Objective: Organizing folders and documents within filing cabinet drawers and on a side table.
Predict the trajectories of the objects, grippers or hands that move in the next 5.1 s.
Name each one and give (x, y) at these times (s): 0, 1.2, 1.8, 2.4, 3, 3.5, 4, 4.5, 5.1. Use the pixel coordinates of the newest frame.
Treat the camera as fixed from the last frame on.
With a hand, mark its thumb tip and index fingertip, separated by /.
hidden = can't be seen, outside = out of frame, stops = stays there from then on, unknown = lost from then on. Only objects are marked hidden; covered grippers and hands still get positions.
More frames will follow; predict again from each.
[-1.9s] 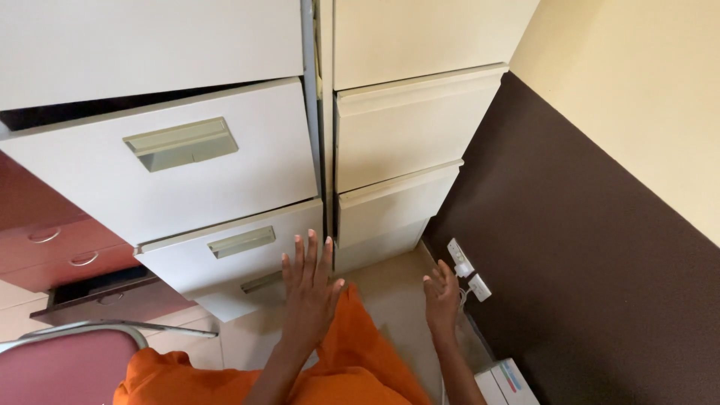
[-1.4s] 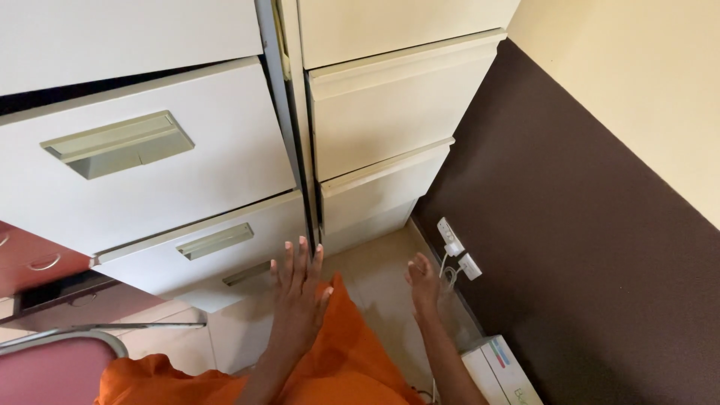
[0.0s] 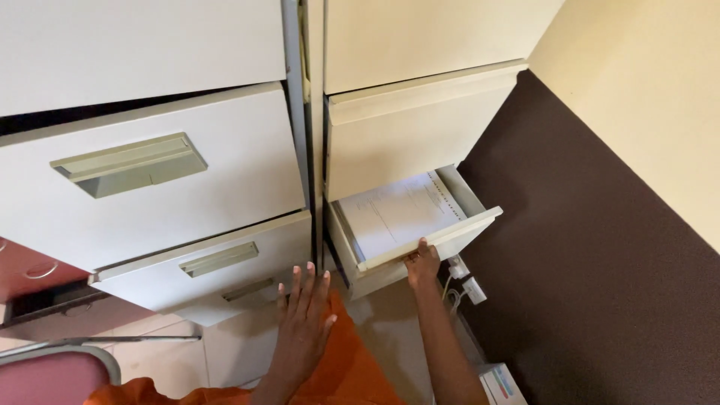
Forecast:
cream filing drawer with bound white document: (425, 249) (391, 210) (394, 221) stops
cream filing drawer with flat files and photo booklet: (377, 281) (377, 281) (377, 281) (386, 246) (395, 257) (416, 322) (440, 363) (442, 369) (443, 357)
left hand: (334, 318)/(325, 276) (334, 326)/(328, 282) (353, 264)/(366, 226) (332, 246)/(358, 215) (331, 247)/(355, 215) (350, 278)/(359, 238) (354, 352)/(358, 303) (360, 360)/(365, 311) (359, 373)/(369, 324)
right hand: (423, 238)/(420, 239) (390, 195)/(385, 198) (392, 261)/(387, 265) (374, 253)/(362, 250) (369, 264)/(366, 273) (397, 323)/(395, 330) (424, 361)/(426, 368) (422, 378)/(425, 379) (415, 350)/(438, 343)

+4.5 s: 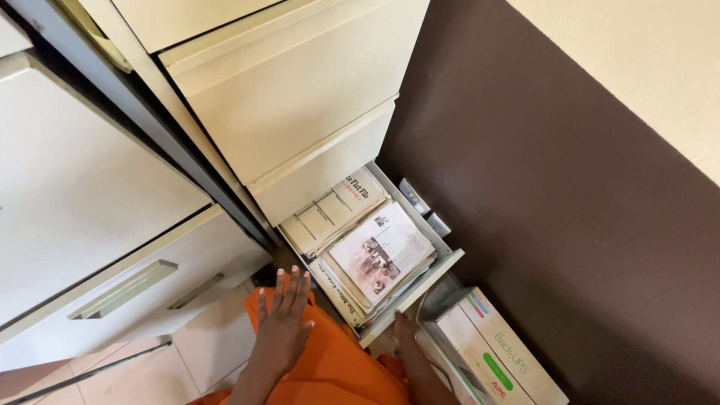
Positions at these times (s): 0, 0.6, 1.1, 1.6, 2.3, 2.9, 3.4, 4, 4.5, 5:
cream filing drawer with flat files and photo booklet: (411, 297) (408, 287) (404, 289) (396, 285) (352, 234) (323, 195) (337, 224) stops
left hand: (312, 325)/(307, 274) (315, 335)/(317, 284) (316, 330)/(320, 279) (317, 331)/(319, 281) (310, 331)/(306, 281) (317, 327)/(306, 282) (305, 290)/(288, 252) (270, 364)/(233, 288) outside outside/(120, 345)
right hand: (395, 308)/(399, 307) (383, 287)/(403, 274) (391, 298)/(417, 289) (378, 291)/(398, 280) (331, 250)/(344, 237) (313, 211)/(315, 202) (344, 248)/(336, 255) (408, 254)/(388, 252) (414, 276)/(407, 262) (370, 267)/(366, 248)

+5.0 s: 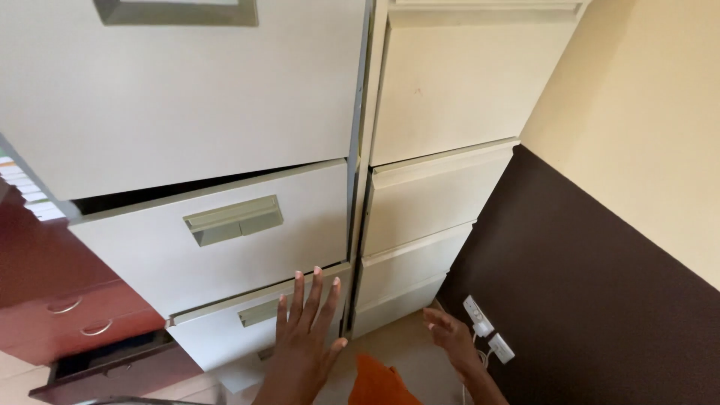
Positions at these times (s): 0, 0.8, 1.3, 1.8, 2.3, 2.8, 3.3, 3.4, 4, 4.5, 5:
cream filing drawer with papers and black box: (433, 199) (433, 199) (451, 201) (456, 201) (447, 204) (444, 209) (434, 225) (435, 231) (484, 269) (500, 285) (509, 290)
left hand: (348, 342)/(338, 277) (372, 273)/(367, 200) (436, 235)/(437, 159) (427, 209)/(427, 135) (336, 201)/(336, 135) (387, 194)/(382, 196) (358, 219)/(357, 230) (358, 222)/(358, 232) (399, 277)/(396, 285) (405, 272)/(408, 294) (377, 266)/(376, 277)
right hand: (431, 323)/(428, 312) (448, 273)/(445, 263) (439, 182)/(439, 166) (436, 180)/(431, 166) (433, 189)/(424, 175) (492, 177)/(492, 181) (495, 166)/(490, 173) (492, 166)/(486, 178) (546, 214)/(544, 219) (570, 225)/(563, 237) (577, 233)/(568, 242)

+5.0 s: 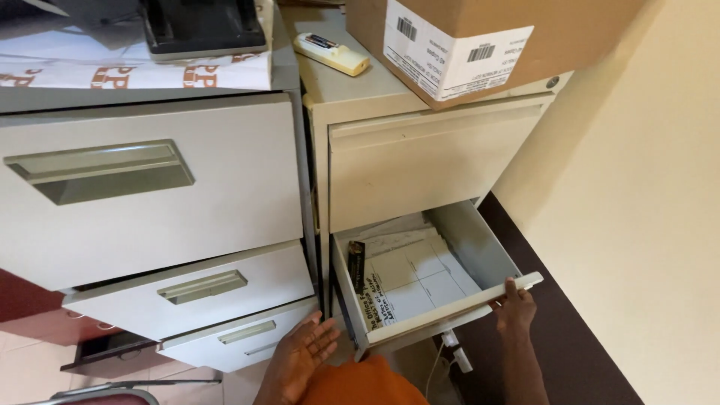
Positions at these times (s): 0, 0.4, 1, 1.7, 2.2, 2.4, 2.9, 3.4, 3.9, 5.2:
cream filing drawer with papers and black box: (452, 315) (453, 315) (451, 316) (453, 314) (460, 323) (469, 327) (476, 345) (501, 391) (500, 398) (505, 389)
left hand: (310, 318)/(318, 316) (306, 316)/(310, 311) (319, 327)/(323, 319) (337, 330)/(337, 315) (332, 333)/(336, 317) (311, 329)/(319, 312) (271, 334)/(285, 318) (275, 334)/(289, 322) (302, 315)/(312, 305) (227, 326)/(238, 311)
right hand: (511, 279)/(505, 284) (509, 280)/(505, 285) (458, 303)/(447, 310) (464, 305)/(450, 310) (467, 314)/(457, 318) (456, 321)/(464, 322) (453, 342)/(465, 344) (478, 386)/(490, 387) (485, 389)/(536, 391) (429, 317)/(437, 302)

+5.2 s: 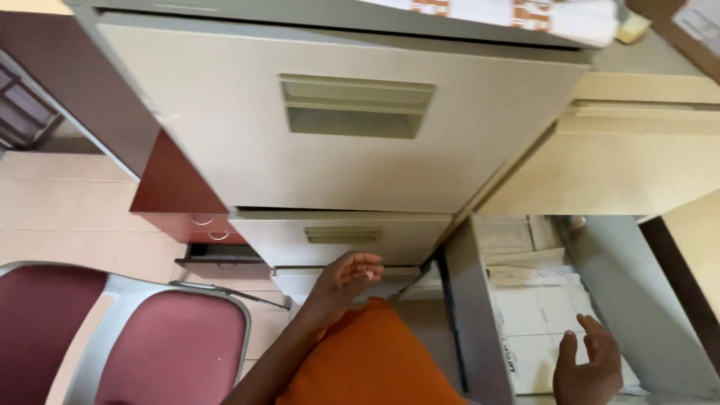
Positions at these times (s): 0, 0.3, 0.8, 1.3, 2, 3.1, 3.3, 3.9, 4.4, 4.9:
bunch of blue face masks: hidden (190, 62) (190, 62) (190, 62) (190, 62) (190, 62) (190, 62) (190, 62) (233, 69) (194, 114)
left hand: (370, 274)/(377, 262) (271, 274)/(282, 265) (140, 244)/(161, 232) (197, 241)/(218, 232) (299, 245)/(323, 236) (69, 214)/(103, 204) (23, 211)/(55, 193) (41, 270)/(64, 255) (55, 319)/(70, 302) (60, 307)/(79, 294)
right hand: (566, 334)/(581, 322) (469, 302)/(467, 295) (382, 294)/(375, 287) (470, 321)/(485, 311) (492, 371)/(507, 377) (255, 304)/(253, 285) (211, 275)/(216, 245) (209, 126)/(236, 81) (222, 95)/(244, 69) (228, 116)/(229, 105)

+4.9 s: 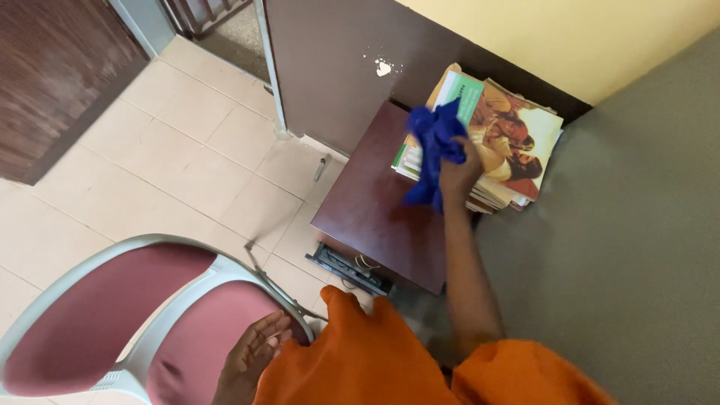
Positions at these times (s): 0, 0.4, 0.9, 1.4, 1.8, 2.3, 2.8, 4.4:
bunch of blue face masks: (436, 152) (408, 200) (412, 212) (412, 212) (412, 212) (412, 212) (412, 212) hidden
blue face mask: hidden (355, 238) (355, 238) (355, 238) (355, 238) (369, 220) (371, 216) hidden
blue face mask: hidden (276, 243) (276, 243) (276, 243) (276, 243) (276, 243) (276, 243) (265, 253)
left hand: (271, 341)/(275, 316) (258, 351)/(262, 327) (265, 349)/(269, 326) (268, 347)/(272, 325) (264, 345)/(267, 323) (251, 339)/(253, 319) (255, 272)/(252, 257) (284, 291)/(284, 279)
right hand: (452, 148)/(461, 137) (444, 189)/(455, 183) (426, 158)/(454, 122) (426, 155)/(447, 127) (436, 171)/(449, 151) (378, 234)/(384, 214) (338, 235)/(336, 226) (267, 261)/(272, 244)

